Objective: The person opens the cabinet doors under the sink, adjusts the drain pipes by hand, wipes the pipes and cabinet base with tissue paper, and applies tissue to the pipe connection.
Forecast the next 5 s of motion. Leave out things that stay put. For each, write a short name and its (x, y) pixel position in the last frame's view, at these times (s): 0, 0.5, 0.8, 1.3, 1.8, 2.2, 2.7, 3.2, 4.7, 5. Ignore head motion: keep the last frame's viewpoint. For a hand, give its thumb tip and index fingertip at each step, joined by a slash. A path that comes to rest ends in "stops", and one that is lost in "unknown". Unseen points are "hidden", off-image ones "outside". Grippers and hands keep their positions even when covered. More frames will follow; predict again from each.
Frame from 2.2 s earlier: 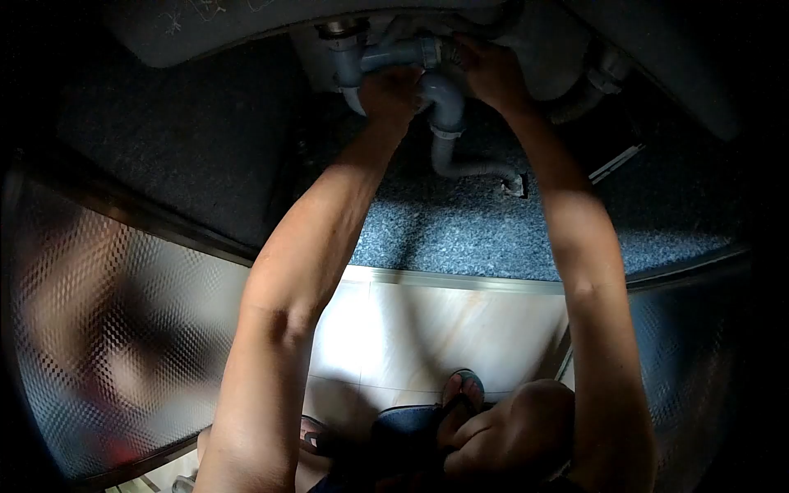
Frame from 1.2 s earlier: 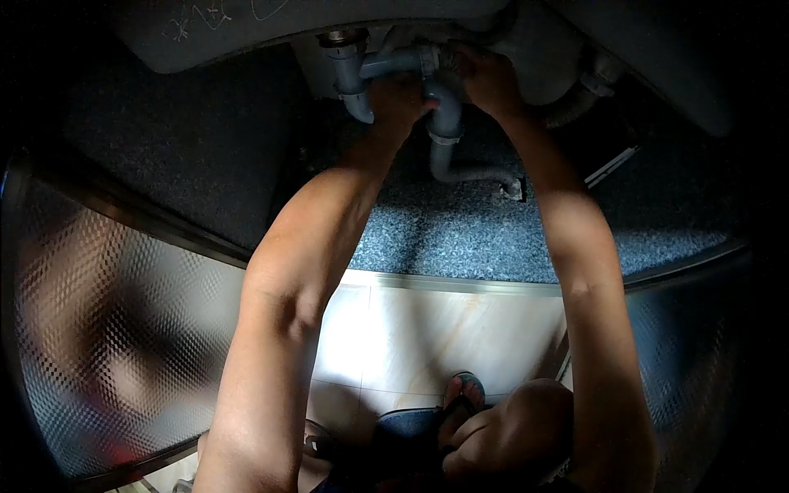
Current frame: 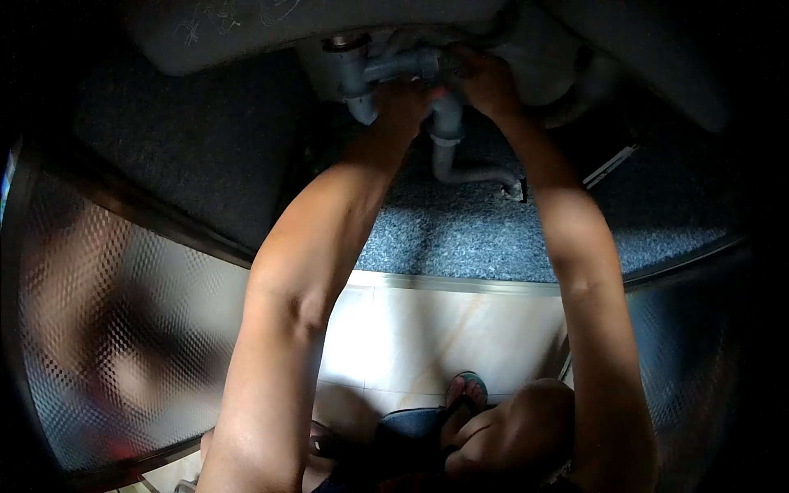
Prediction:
crumpled white tissue: hidden (412, 72) (382, 113) (314, 184) (405, 88) (409, 77) (412, 77) (408, 89) hidden hidden
left hand: (436, 101)/(422, 88) (406, 82)/(408, 76) (349, 111)/(368, 104) (293, 166)/(308, 163) (400, 66)/(408, 79) (407, 50)/(412, 62) (401, 55)/(409, 62) (397, 66)/(406, 76) (419, 82)/(428, 89) (416, 92)/(416, 95)
right hand: (452, 61)/(452, 48) (450, 66)/(450, 50) (430, 68)/(438, 41) (416, 82)/(416, 36) (416, 88)/(414, 39) (418, 83)/(416, 36) (422, 85)/(416, 43) (421, 81)/(422, 42) (440, 109)/(431, 109) (434, 113)/(427, 114)

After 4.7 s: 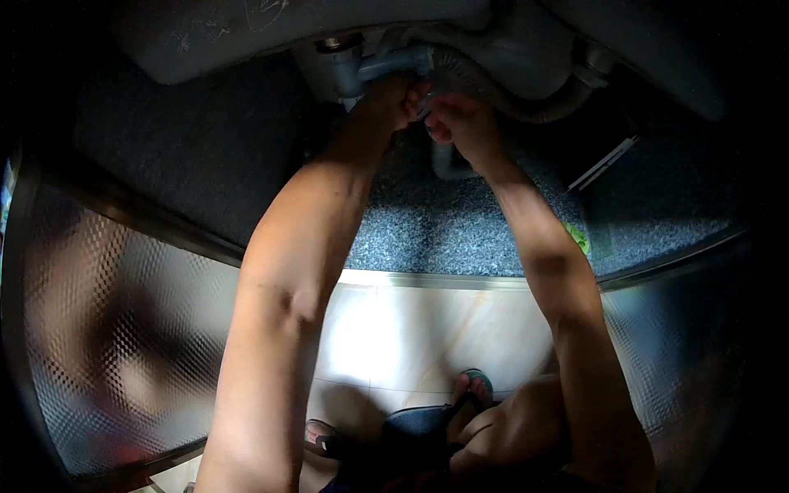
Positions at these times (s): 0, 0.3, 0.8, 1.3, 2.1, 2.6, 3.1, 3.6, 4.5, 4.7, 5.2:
crumpled white tissue: hidden hidden hidden (414, 76) hidden hidden hidden (409, 79) (276, 196) (230, 202) (244, 219)
left hand: (415, 80)/(423, 86) (412, 90)/(413, 93) (412, 91)/(404, 100) (415, 85)/(416, 97) (405, 88)/(403, 91) (422, 93)/(411, 94) (412, 80)/(413, 79) (406, 82)/(408, 71) (253, 197)/(269, 192) (210, 203)/(226, 196) (234, 216)/(241, 211)
right hand: (435, 106)/(427, 106) (430, 109)/(423, 111) (433, 114)/(423, 117) (419, 119)/(413, 119) (431, 125)/(424, 125) (426, 128)/(421, 131) (419, 137)/(413, 138) (411, 145)/(408, 149) (295, 170)/(299, 181) (236, 188)/(246, 194) (336, 154)/(338, 141)

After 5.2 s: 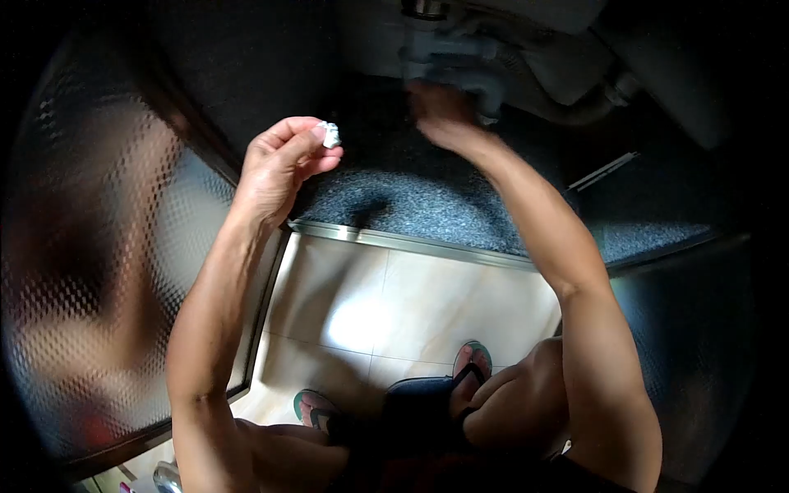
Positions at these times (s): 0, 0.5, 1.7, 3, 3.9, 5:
crumpled white tissue: (330, 134) (350, 136) (339, 142) (318, 134) (346, 161) (366, 162)
left hand: (322, 127)/(326, 126) (342, 126)/(346, 128) (329, 137)/(334, 135) (310, 127)/(313, 125) (333, 153)/(337, 150) (357, 153)/(363, 150)
right hand: (413, 104)/(411, 94) (482, 73)/(469, 58) (373, 186)/(316, 185) (455, 112)/(459, 109) (367, 213)/(316, 184) (340, 229)/(309, 196)

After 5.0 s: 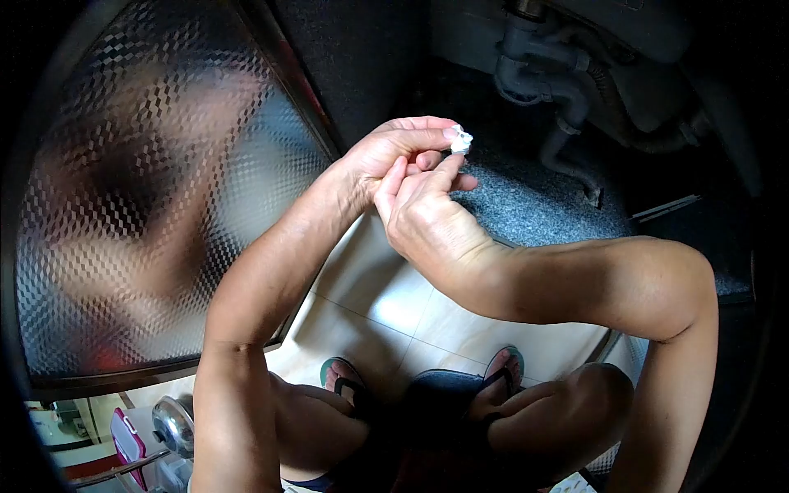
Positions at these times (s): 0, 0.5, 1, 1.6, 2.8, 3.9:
crumpled white tissue: (460, 141) (447, 103) (429, 80) (426, 82) (413, 88) (442, 101)
left hand: (453, 129)/(458, 128) (431, 94)/(438, 92) (407, 70)/(418, 66) (405, 67)/(429, 73) (402, 77)/(404, 77) (422, 90)/(432, 87)
right hand: (425, 199)/(401, 161) (422, 185)/(397, 145) (414, 175)/(378, 132) (401, 173)/(377, 144) (545, 140)/(549, 128) (430, 217)/(415, 184)

